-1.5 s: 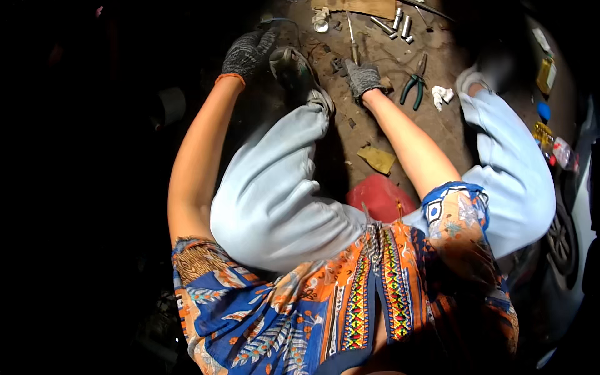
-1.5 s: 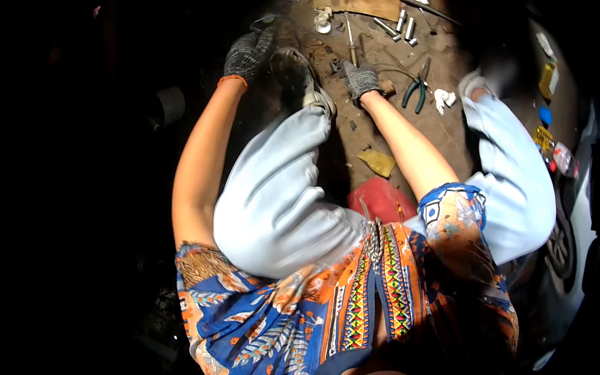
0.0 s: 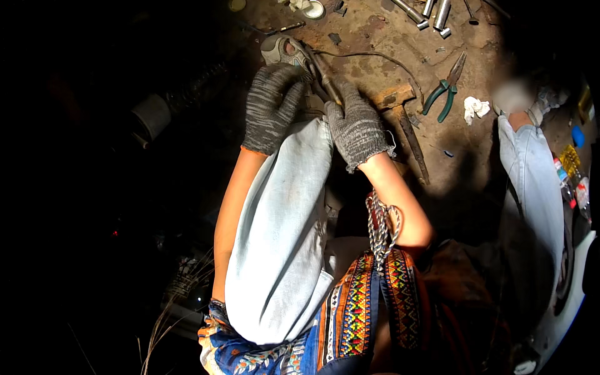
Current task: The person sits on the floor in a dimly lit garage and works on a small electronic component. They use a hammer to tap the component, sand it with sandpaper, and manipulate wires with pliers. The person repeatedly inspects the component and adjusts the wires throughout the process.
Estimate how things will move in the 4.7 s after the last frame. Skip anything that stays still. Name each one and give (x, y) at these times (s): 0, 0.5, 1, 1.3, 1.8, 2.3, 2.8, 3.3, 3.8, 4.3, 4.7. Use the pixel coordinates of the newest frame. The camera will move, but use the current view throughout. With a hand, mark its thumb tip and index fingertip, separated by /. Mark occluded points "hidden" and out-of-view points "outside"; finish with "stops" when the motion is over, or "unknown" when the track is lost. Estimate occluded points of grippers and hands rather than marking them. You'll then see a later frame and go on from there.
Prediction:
screwdriver with a brown handle: (321, 75) hidden hidden hidden (388, 56) (312, 34) (334, 36) (348, 26) (350, 28) (338, 31) (342, 28)
small electronic component with wires: (296, 56) hidden hidden hidden (302, 57) (294, 64) (301, 54) (318, 56) (329, 50) (314, 54) (320, 56)
left hand: (297, 89)/(298, 72) (319, 118)/(325, 81) (321, 102)/(327, 75) (323, 92)/(327, 68) (302, 73)/(303, 60) (278, 67)/(277, 56) (314, 65)/(290, 38) (329, 72)/(311, 34) (328, 69)/(316, 37) (306, 62)/(298, 46) (302, 59)/(301, 49)
right hand: (330, 103)/(344, 82) (319, 97)/(323, 87) (323, 84)/(320, 98) (324, 70)/(319, 79) (371, 78)/(388, 72) (313, 59)/(330, 44) (331, 57)/(354, 43) (344, 65)/(353, 53) (355, 63)/(347, 59) (342, 68)/(334, 65) (354, 71)/(336, 65)

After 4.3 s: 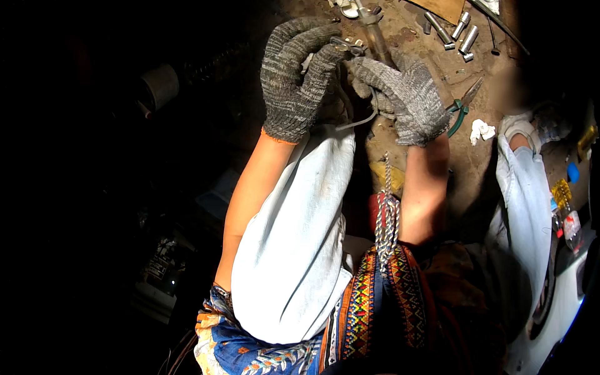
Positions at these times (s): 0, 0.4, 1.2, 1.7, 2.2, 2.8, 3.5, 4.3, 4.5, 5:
screwdriver with a brown handle: (372, 28) (378, 25) (375, 27) (387, 19) (360, 16) (332, 27) (291, 88) (287, 67) (287, 56) (287, 32)
small electronic component with wires: (349, 47) (355, 51) (344, 68) (348, 65) (331, 35) (332, 39) (333, 45) stops
left hand: (336, 53)/(332, 34) (332, 48)/(332, 38) (332, 53)/(343, 51) (332, 54)/(349, 55) (327, 29)/(341, 21) (310, 29)/(303, 27) (315, 84)/(307, 58) (303, 68)/(312, 54) (315, 48)/(312, 35) (301, 27)/(308, 23)
right hand: (370, 66)/(360, 61) (382, 72)/(363, 62) (375, 65)/(365, 57) (375, 48)/(384, 45) (348, 33)/(365, 28) (335, 40)/(351, 27) (285, 107)/(310, 69) (363, 93)/(366, 86) (418, 113)/(428, 113) (418, 142)/(432, 136)

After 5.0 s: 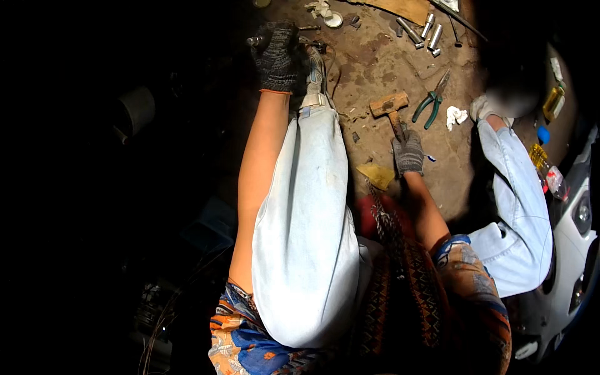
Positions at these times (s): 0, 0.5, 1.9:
screwdriver with a brown handle: (260, 41) (284, 30) (258, 36)
rusty hammer: (396, 123) (398, 113) (387, 110)
left hand: (273, 35)/(280, 31) (311, 31)/(313, 25) (288, 35)/(270, 26)
right hand: (394, 139)/(406, 132) (394, 129)/(400, 130) (386, 132)/(394, 135)

